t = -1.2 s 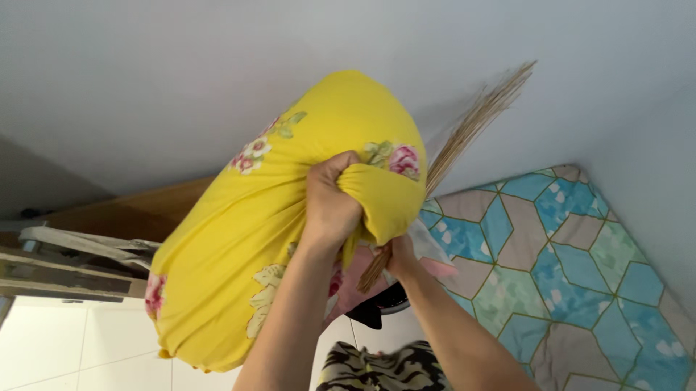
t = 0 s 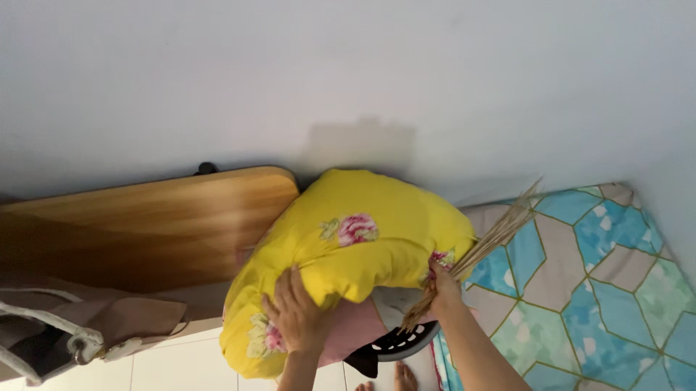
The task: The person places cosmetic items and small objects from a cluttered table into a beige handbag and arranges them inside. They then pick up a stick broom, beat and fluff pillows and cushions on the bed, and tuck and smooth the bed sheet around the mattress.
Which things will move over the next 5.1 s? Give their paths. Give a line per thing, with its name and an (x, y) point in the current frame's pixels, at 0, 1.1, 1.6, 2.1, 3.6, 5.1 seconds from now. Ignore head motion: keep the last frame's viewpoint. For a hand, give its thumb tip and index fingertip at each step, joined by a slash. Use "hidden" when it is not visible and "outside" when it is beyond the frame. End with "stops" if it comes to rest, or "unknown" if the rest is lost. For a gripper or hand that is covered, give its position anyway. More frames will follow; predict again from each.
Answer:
yellow floral bolster pillow: (343, 252) (326, 254) (317, 236) (316, 254) stops
stick broom: (478, 252) (484, 265) (543, 345) outside (603, 288) hidden
blue geometric patterned bed sheet: (571, 293) (571, 293) (571, 293) (571, 293) (571, 293) (512, 244)
left hand: (335, 292)/(296, 263) (385, 287)/(383, 245) (411, 310)/(419, 268) outside (501, 330)/(479, 302) (427, 242)/(422, 238)
right hand: (431, 260)/(436, 269) (439, 285)/(448, 290) (519, 364)/(516, 374) outside (504, 301)/(510, 277) (447, 236)/(447, 233)

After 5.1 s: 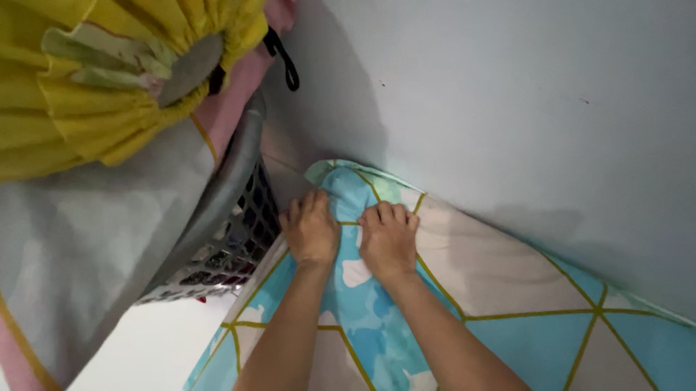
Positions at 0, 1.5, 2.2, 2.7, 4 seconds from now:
blue geometric patterned bed sheet: (435, 293) (393, 284) (405, 285) (403, 302) (479, 355)
left hand: (324, 209)/(322, 199) (316, 187)/(319, 174) (323, 186)/(324, 190) (329, 191)/(325, 193) (455, 273)/(449, 236)
right hand: (362, 221)/(365, 217) (348, 163)/(340, 155) (326, 177)/(335, 176) (340, 171)/(354, 182) (493, 249)/(508, 242)

